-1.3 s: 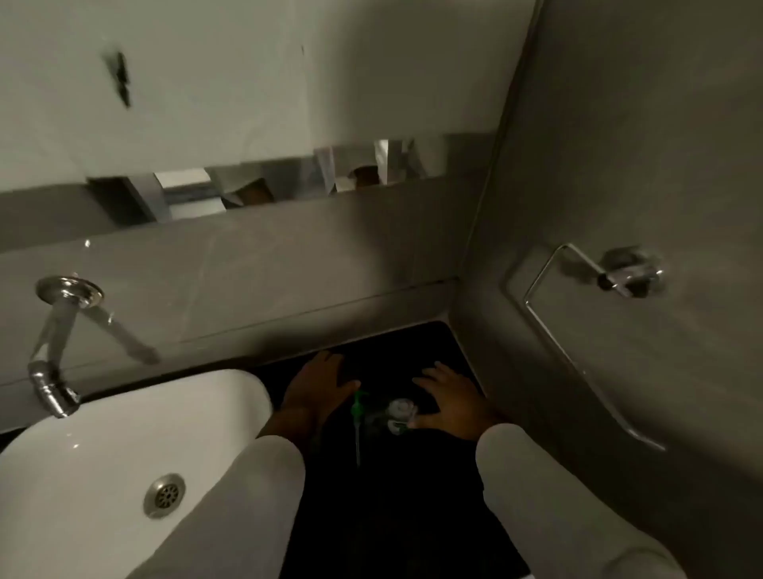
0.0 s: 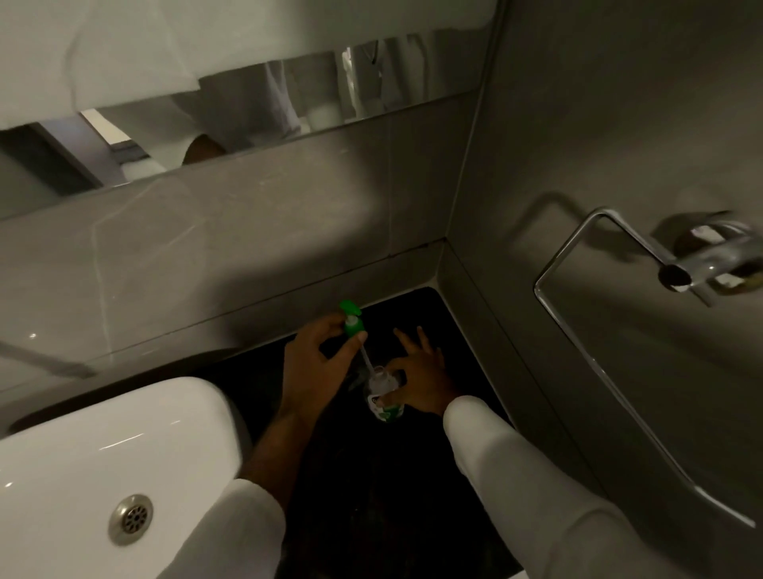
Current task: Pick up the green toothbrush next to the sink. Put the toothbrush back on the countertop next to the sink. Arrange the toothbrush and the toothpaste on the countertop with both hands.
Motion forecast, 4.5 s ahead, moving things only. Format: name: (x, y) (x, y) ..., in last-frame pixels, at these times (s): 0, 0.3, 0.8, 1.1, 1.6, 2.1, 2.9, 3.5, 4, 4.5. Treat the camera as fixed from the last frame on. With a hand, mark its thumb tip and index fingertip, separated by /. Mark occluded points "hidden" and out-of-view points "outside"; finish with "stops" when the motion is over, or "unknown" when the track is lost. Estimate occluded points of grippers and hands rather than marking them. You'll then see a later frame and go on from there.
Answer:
green soap pump with dip tube: (354, 325) (352, 322) (378, 355) (382, 371) stops
left hand: (362, 338)/(351, 322) (358, 335)/(344, 318) (379, 370)/(376, 355) (385, 384)/(384, 361) (394, 386)/(374, 355) (390, 379)/(368, 352) (381, 384)/(373, 361) (394, 382)/(369, 347) (377, 382)/(364, 349) (391, 387)/(382, 358)
right hand: (379, 402)/(386, 380) (381, 403)/(387, 382) (381, 403)/(386, 382) (380, 403)/(387, 382) (385, 401)/(389, 380) (376, 407)/(381, 374) (371, 403)/(383, 369) (375, 402)/(384, 362) (379, 399)/(385, 368) (384, 402)/(386, 375)

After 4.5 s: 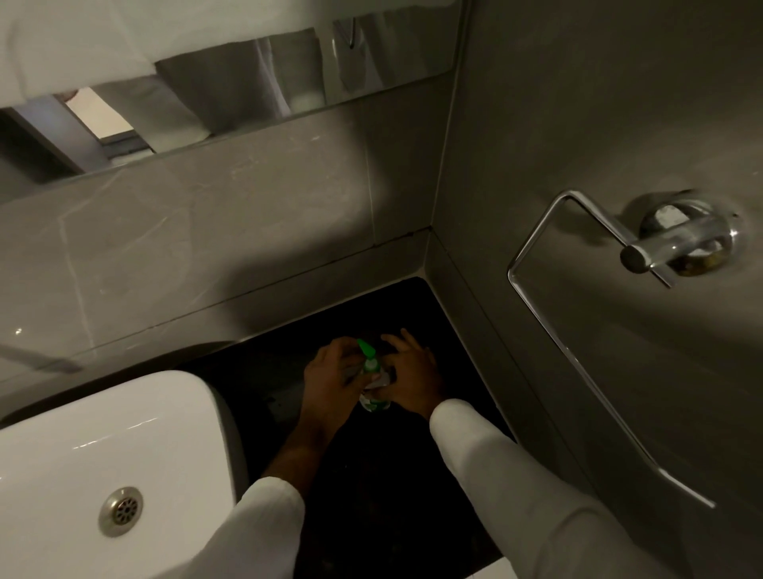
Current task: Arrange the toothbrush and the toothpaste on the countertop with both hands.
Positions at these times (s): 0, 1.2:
green soap pump with dip tube: (370, 359) (365, 386)
left hand: (376, 377)/(366, 349) (377, 370)/(356, 378)

